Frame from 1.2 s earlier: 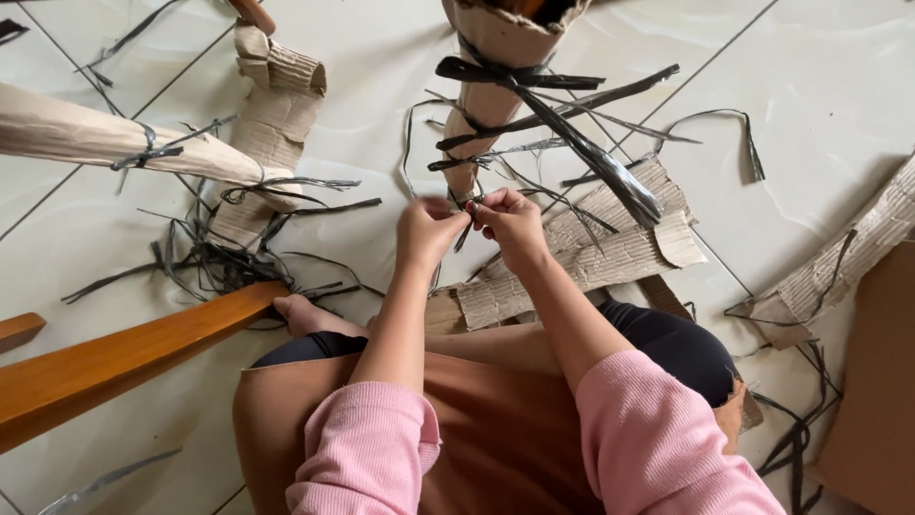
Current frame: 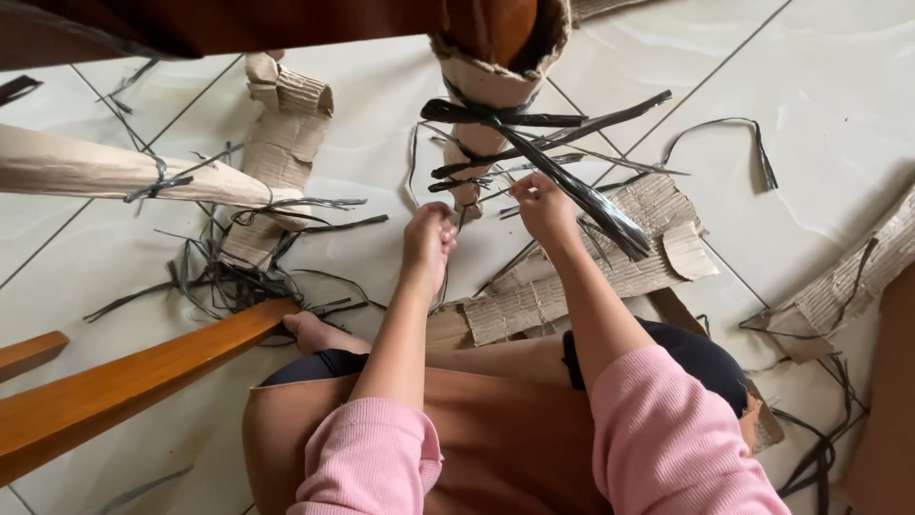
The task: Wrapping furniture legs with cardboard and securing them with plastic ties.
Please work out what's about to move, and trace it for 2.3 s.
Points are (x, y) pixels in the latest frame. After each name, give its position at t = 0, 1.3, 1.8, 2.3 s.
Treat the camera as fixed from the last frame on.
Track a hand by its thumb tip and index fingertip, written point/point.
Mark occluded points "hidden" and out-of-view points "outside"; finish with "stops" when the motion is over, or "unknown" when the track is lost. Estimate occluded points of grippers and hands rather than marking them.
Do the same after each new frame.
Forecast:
left hand: (447, 209)/(449, 211) (479, 216)/(473, 213) (473, 212)/(469, 218) (471, 221)/(467, 217)
right hand: (520, 194)/(513, 194) (486, 225)/(487, 209) (483, 222)/(484, 215) (485, 213)/(494, 203)

